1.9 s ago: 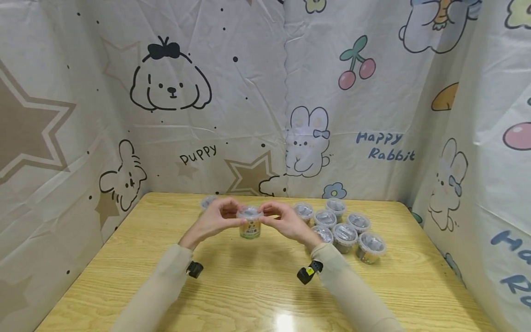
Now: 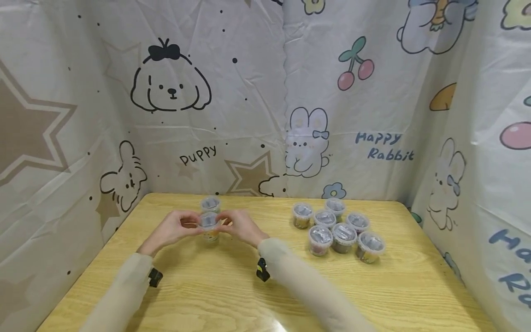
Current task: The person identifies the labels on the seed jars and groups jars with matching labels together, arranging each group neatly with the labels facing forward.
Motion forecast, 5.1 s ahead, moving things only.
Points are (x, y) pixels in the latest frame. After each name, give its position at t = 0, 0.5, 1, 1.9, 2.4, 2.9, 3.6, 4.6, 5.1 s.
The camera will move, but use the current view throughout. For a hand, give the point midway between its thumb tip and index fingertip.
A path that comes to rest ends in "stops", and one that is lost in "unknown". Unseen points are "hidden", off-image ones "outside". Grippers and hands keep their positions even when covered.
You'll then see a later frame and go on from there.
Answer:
left hand: (204, 226) (197, 226) (195, 226) (193, 227) (193, 228) (204, 215) (236, 216) (286, 223) (311, 234)
right hand: (216, 224) (212, 226) (210, 224) (209, 224) (209, 222) (227, 220) (254, 217) (302, 220) (318, 229)

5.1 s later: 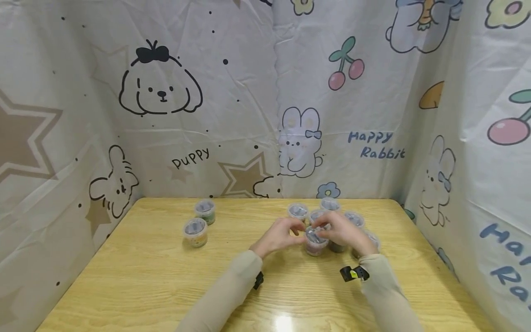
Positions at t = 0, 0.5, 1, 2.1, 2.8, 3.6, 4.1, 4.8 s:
clear seed jar with purple label: (314, 241) (317, 240) (314, 239) (283, 226) (277, 220) (274, 221) (270, 224) (263, 222)
left hand: (306, 234) (310, 241) (307, 241) (280, 222) (271, 212) (272, 213) (265, 216) (258, 215)
right hand: (313, 229) (321, 238) (320, 240) (292, 223) (283, 212) (281, 215) (278, 217) (271, 213)

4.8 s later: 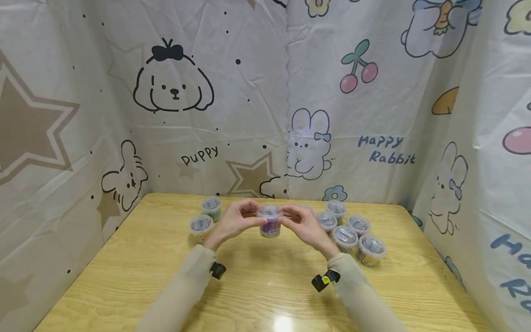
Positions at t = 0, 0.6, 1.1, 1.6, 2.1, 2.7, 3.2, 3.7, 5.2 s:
clear seed jar with purple label: (270, 221) (266, 224) (260, 225) (246, 224) (230, 228) (214, 242) (196, 251) (192, 251) (189, 253)
left hand: (264, 215) (260, 217) (256, 219) (242, 219) (225, 223) (206, 237) (189, 247) (185, 248) (185, 231)
right hand: (277, 213) (273, 217) (266, 221) (256, 219) (239, 225) (220, 238) (203, 251) (199, 251) (199, 247)

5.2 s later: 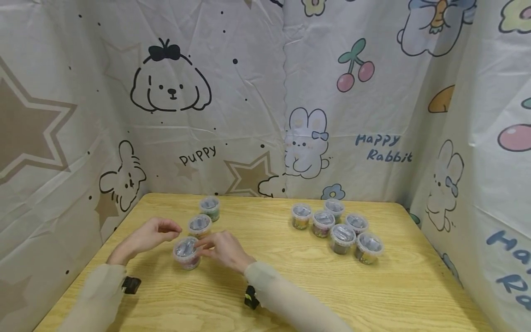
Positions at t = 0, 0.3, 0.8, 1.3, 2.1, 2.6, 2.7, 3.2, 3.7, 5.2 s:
left hand: (183, 231) (190, 226) (213, 221) (239, 217) (266, 213) (278, 214) (281, 214) (290, 216) (295, 214) (287, 217)
right hand: (198, 247) (211, 239) (240, 230) (256, 227) (276, 223) (288, 218) (291, 216) (306, 212) (307, 212) (294, 218)

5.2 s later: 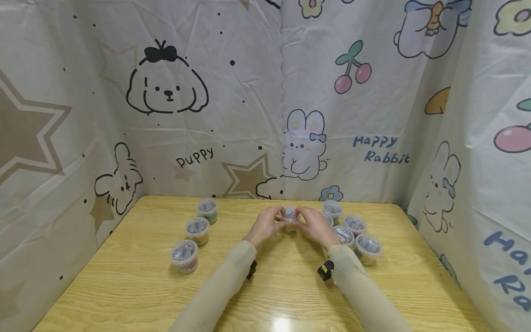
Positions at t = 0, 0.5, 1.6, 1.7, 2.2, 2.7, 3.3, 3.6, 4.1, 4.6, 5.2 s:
clear seed jar with yellow-orange label: (290, 219) (283, 215) (277, 221) (276, 222) (274, 220) (272, 219) (270, 220) (269, 219) (267, 221) (264, 220) (262, 222)
left hand: (286, 219) (282, 212) (270, 218) (269, 218) (270, 214) (268, 214) (266, 214) (266, 215) (263, 216) (261, 216) (258, 217)
right hand: (293, 220) (288, 216) (282, 216) (281, 218) (281, 217) (277, 215) (277, 215) (276, 214) (275, 216) (272, 215) (271, 216)

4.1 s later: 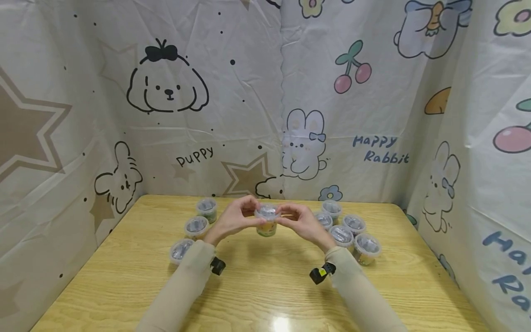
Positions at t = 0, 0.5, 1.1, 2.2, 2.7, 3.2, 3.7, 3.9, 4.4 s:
clear seed jar with yellow-orange label: (266, 220) (264, 219) (262, 221) (263, 218) (262, 220) (262, 223) (257, 224) (253, 225) (246, 226)
left hand: (262, 215) (260, 216) (257, 216) (257, 208) (257, 210) (256, 214) (251, 215) (248, 216) (242, 219)
right hand: (275, 215) (271, 214) (270, 216) (271, 208) (269, 209) (268, 213) (264, 214) (260, 216) (253, 218)

